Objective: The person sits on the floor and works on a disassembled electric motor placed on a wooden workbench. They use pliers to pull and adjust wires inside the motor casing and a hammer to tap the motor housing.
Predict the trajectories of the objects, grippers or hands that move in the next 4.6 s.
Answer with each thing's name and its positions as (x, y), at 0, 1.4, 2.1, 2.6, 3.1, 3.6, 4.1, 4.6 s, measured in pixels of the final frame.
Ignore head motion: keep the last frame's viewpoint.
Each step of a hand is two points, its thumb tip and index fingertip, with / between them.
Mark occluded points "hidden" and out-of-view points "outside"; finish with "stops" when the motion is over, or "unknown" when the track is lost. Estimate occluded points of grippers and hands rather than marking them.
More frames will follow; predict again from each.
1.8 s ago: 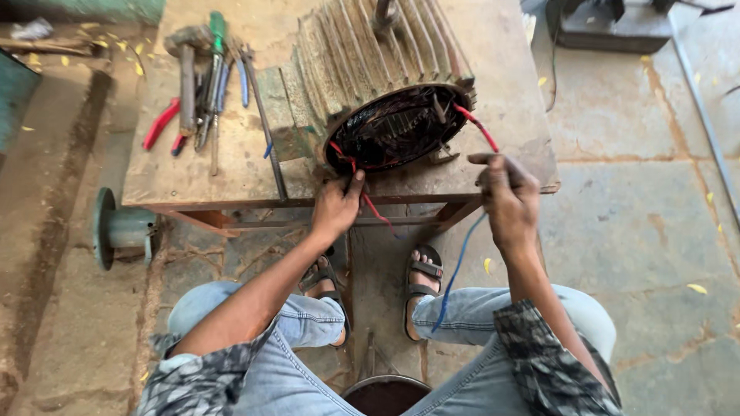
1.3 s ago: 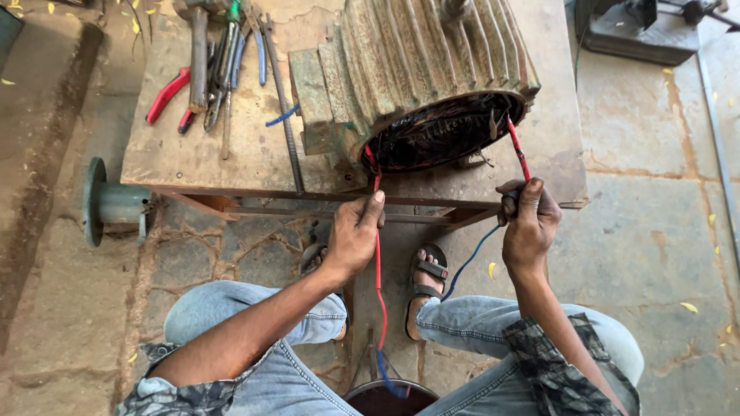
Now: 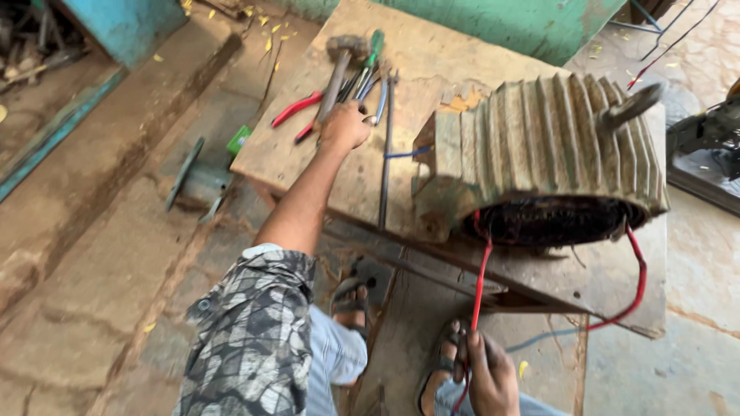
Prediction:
blue-handled cutting pliers: (375, 92) outside (476, 373) (468, 348) (459, 290) (455, 289) (467, 313) (435, 333)
red and blue wire: (475, 324) (451, 383) (368, 295) (361, 283) (360, 275) (369, 288) (366, 301) (318, 327)
left hand: (373, 120)/(360, 112) (452, 392)/(434, 393) (385, 268)/(386, 273) (382, 263)/(381, 261) (378, 261)/(379, 256) (388, 271)/(391, 267) (382, 282)/(384, 281) (349, 310)/(349, 314)
right hand: (477, 335)/(460, 354) outside/(491, 372) (465, 349)/(448, 328) (468, 371)/(437, 317) (458, 309)/(440, 275) (432, 287)/(437, 279) (449, 302)/(468, 287) (439, 345)/(422, 318)

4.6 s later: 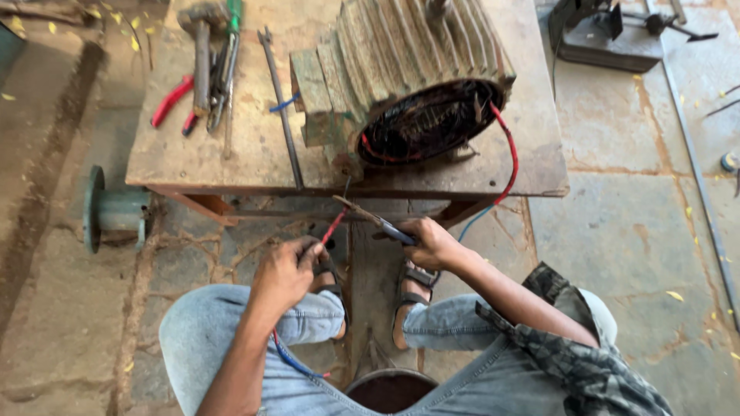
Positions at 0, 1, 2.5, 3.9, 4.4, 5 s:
ribbed electric motor housing: (414, 79) (414, 79) (419, 74) (405, 65) stops
blue-handled cutting pliers: (379, 223) (421, 224) (476, 185) (467, 155) stops
red and blue wire: (295, 272) (337, 275) (386, 279) stops
red and blue wire: (504, 194) (504, 194) (440, 166) (480, 172) (468, 160) (428, 156)
left hand: (317, 248)/(321, 253) (354, 252)/(356, 254) (446, 151)/(441, 146) (474, 178)/(483, 154) (461, 167)/(475, 144) (425, 163)/(439, 148)
right hand: (410, 250)/(389, 235) (430, 271)/(423, 252) (482, 234)/(464, 193) (474, 182)/(436, 176) (462, 164)/(445, 185) (467, 207)/(457, 192)

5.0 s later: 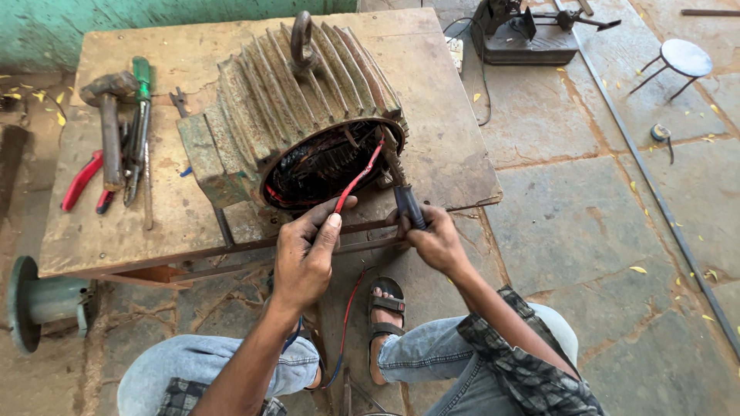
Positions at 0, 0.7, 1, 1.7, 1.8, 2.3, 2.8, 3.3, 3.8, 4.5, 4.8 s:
ribbed electric motor housing: (305, 120) (305, 120) (305, 120) (305, 120) (305, 120) (305, 120) (305, 120) (305, 120) (305, 120) (322, 121) (316, 123)
blue-handled cutting pliers: (400, 185) (395, 181) (394, 178) (386, 188) (388, 189) (399, 192) (392, 189) (400, 183) (401, 194) (407, 198) (401, 189)
red and blue wire: (331, 220) (346, 223) (344, 226) (343, 217) (338, 208) (360, 221) (340, 223) (310, 217) (357, 235) (473, 233) (477, 234)
left hand: (339, 217)/(353, 196) (349, 223)/(362, 201) (348, 223)/(360, 201) (347, 213)/(360, 191) (339, 207)/(354, 187) (357, 220)/(368, 196) (338, 223)/(352, 201) (311, 213)/(324, 199) (359, 234)/(368, 214) (484, 236)/(473, 189) (497, 237)/(483, 211)
right hand: (408, 235)/(396, 222) (387, 215)/(407, 217) (384, 207)/(411, 218) (395, 224)/(372, 197) (398, 224)/(375, 199) (418, 211)/(389, 197) (387, 192)/(380, 225) (399, 218)/(411, 217) (400, 241)/(389, 215) (477, 244)/(481, 241) (465, 238)/(464, 219)

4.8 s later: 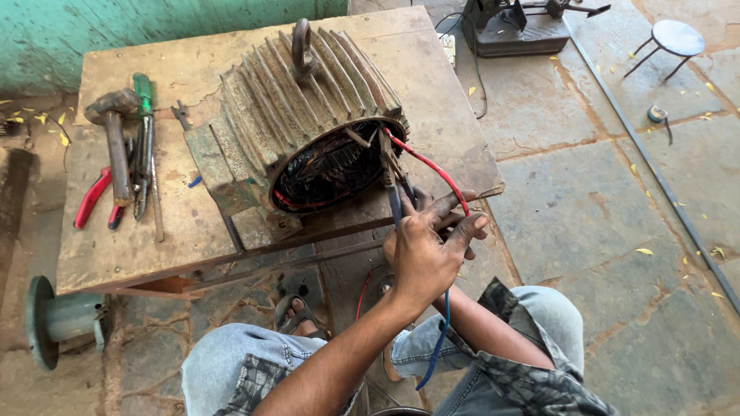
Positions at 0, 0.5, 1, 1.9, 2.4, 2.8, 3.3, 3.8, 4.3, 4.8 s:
ribbed electric motor housing: (308, 122) (308, 122) (308, 122) (319, 118) (323, 118) (325, 121) (327, 126) (312, 118) (310, 110) (319, 116)
blue-handled cutting pliers: (394, 180) (394, 174) (394, 171) (428, 166) (432, 159) (438, 163) (442, 172) (435, 170) (402, 177) (387, 173)
red and blue wire: (467, 217) (466, 220) (465, 221) (381, 240) (344, 231) (401, 232) (429, 247) (344, 267) (331, 263) (331, 258)
left hand: (487, 218)/(473, 195) (483, 223)/(473, 204) (482, 221)/(468, 195) (390, 249)/(403, 238) (348, 241)/(365, 234) (414, 242)/(425, 234) (441, 251)/(447, 235) (347, 274)/(353, 252) (328, 266)/(347, 255) (324, 262)/(350, 267)
right hand: (459, 224)/(457, 206) (388, 216)/(387, 189) (389, 226)/(386, 187) (446, 188)/(447, 178) (454, 180)/(446, 170) (459, 186)/(458, 170) (447, 170)/(455, 176) (435, 225)/(439, 220) (418, 223)/(395, 203) (403, 221)/(381, 195)

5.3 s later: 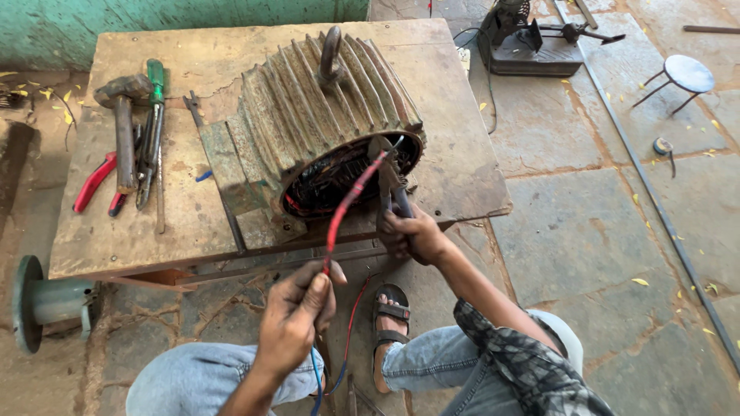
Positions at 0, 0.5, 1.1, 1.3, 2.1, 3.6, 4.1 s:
ribbed electric motor housing: (324, 129) (315, 148) stops
blue-handled cutting pliers: (391, 190) (388, 243) (372, 278) (402, 264) (427, 243) (423, 249) (433, 244)
red and blue wire: (326, 270) (373, 355) (317, 327) (325, 318) hidden hidden hidden
red wire with blue and yellow ends: (203, 176) (203, 176) (203, 176) (203, 176) (274, 202) (368, 287) (345, 291)
left hand: (323, 275)/(345, 281) (367, 369)/(375, 356) (318, 320)/(330, 320) (327, 314)/(338, 315) (286, 214)/(277, 213) (377, 283)/(379, 284) (306, 279)/(326, 306)
right hand: (388, 215)/(389, 225) (390, 264)/(398, 264) (373, 300)/(392, 288) (389, 280)/(407, 287) (416, 252)/(429, 252) (425, 276)/(412, 254) (430, 267)/(417, 246)

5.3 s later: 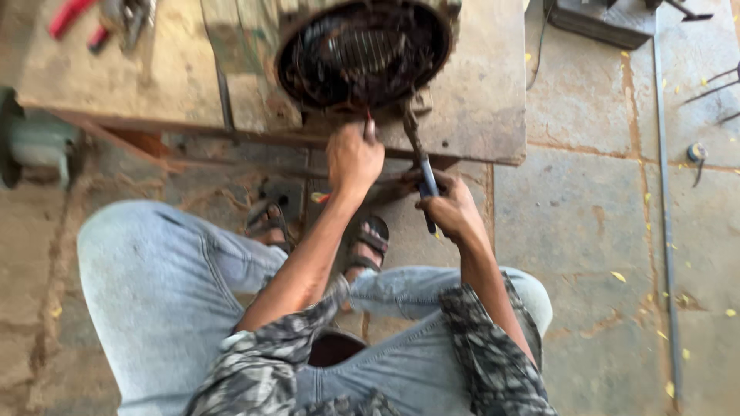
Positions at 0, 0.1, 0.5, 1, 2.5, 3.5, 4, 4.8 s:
ribbed electric motor housing: (353, 44) (360, 45) (355, 8) (355, 8) (355, 8) outside outside outside
blue-handled cutting pliers: (423, 168) (425, 168) (420, 169) (454, 166) (488, 97) stops
hammer: (112, 12) (112, 12) (112, 12) (112, 12) (429, 160) (446, 136) (442, 166) (391, 149)
red wire with blue and yellow ends: (365, 139) (364, 144) (352, 134) (350, 141) stops
left hand: (368, 137)/(367, 140) (368, 137)/(367, 145) (354, 135)/(354, 143) (220, 89)/(192, 71) (297, 26)/outside (327, 62)/outside (319, 74)/outside (303, 36)/outside
right hand: (423, 207)/(410, 182) (422, 208)/(409, 181) (419, 205)/(412, 189) (447, 181)/(448, 178) (410, 171)/(422, 168) (451, 165)/(459, 166) (453, 144)/(466, 138) (404, 138)/(413, 140)

